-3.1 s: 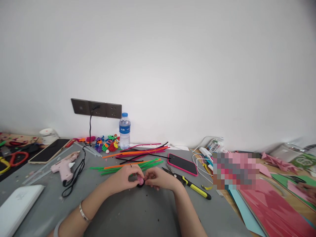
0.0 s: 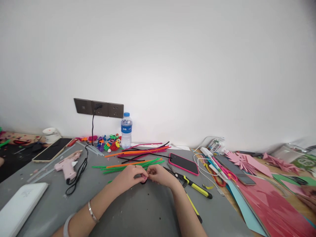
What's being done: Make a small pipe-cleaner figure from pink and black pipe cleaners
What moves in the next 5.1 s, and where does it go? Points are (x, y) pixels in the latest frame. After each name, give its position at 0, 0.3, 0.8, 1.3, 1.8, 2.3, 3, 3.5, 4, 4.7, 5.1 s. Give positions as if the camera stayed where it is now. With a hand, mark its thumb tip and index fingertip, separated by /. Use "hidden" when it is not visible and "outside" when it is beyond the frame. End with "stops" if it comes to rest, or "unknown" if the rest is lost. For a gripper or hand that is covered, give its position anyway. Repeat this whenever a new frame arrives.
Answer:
left hand: (146, 179)/(149, 181) (146, 178)/(148, 180) (145, 178)/(141, 172) (144, 177)/(138, 171) (143, 178)/(138, 174) (145, 180)/(144, 173) (146, 179)/(144, 173) (146, 179)/(143, 174) stops
right hand: (148, 178)/(149, 178) (147, 177)/(148, 177) (144, 177)/(144, 173) (145, 178)/(143, 177) stops

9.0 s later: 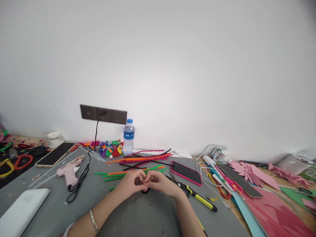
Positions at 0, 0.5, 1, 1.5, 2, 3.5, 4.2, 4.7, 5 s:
pink and black pipe-cleaner figure: (146, 190) (145, 181) (139, 164) (139, 167) (142, 171) (144, 170) (144, 169) (142, 175) (141, 191)
left hand: (148, 188)/(145, 183) (147, 180)/(148, 171) (137, 162)/(136, 163) (138, 162)/(136, 171) (142, 166)/(142, 168) (142, 167)/(140, 170) (142, 167)/(140, 168) (142, 166)/(140, 173) (148, 182)/(141, 185)
right hand: (145, 185)/(146, 185) (149, 172)/(149, 174) (161, 158)/(159, 162) (155, 162)/(151, 162) (150, 166)/(149, 164) (150, 168)/(150, 168) (150, 168)/(149, 167) (152, 165)/(151, 165) (158, 160)/(157, 160)

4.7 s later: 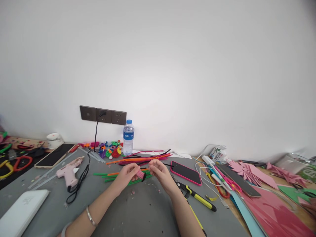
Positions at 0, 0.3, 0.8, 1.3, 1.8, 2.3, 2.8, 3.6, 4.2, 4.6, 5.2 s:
pink and black pipe-cleaner figure: (141, 175) (141, 191) (141, 193) (141, 186) (142, 179) (144, 173) (145, 174) (146, 177) (145, 171) (144, 167) (142, 168)
left hand: (141, 166)/(139, 173) (148, 182)/(140, 186) (147, 189)/(140, 190) (143, 190)/(140, 192) (143, 172)/(139, 176) (143, 172)/(142, 171) (142, 169)/(143, 169) (146, 181)/(144, 176) (144, 173)/(140, 172) (143, 169)/(141, 169) (142, 171)/(140, 170)
right hand: (151, 165)/(150, 165) (157, 160)/(157, 160) (158, 160)/(157, 160) (158, 160)/(157, 160) (156, 161)/(155, 163) (152, 162)/(151, 165) (150, 170)/(148, 171) (150, 172)/(150, 175) (151, 168)/(150, 173) (147, 167)/(145, 172) (145, 167)/(145, 173)

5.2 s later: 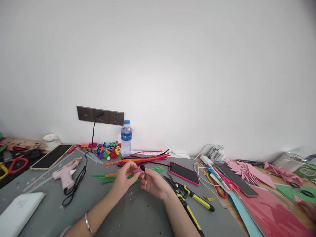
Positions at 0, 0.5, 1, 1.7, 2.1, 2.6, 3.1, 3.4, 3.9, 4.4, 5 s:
left hand: (140, 172)/(138, 171) (138, 171)/(141, 165) (138, 171)/(140, 163) (138, 169)/(140, 165) (137, 169)/(138, 162) (137, 166)/(137, 163) (137, 165)/(138, 162) (138, 166)/(138, 164) (137, 171)/(140, 166) (135, 171)/(138, 167) (136, 164)/(137, 163)

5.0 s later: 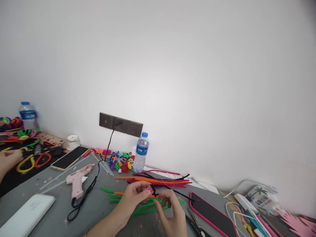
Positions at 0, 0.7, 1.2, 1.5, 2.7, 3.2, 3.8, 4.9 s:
pink and black pipe-cleaner figure: (151, 190) (152, 196) (147, 215) (150, 210) (151, 192) (152, 190) (154, 189) (144, 180)
left hand: (151, 189)/(152, 186) (151, 198)/(155, 196) (144, 218)/(145, 225) (151, 212)/(150, 212) (150, 198)/(154, 185) (150, 196)/(153, 199) (153, 196)/(151, 196) (143, 181)/(139, 183)
right hand: (156, 198)/(158, 200) (158, 201)/(158, 207) (151, 218)/(152, 223) (155, 213)/(156, 218) (156, 196)/(157, 199) (157, 196)/(157, 200) (160, 196)/(159, 200) (63, 210)/(65, 195)

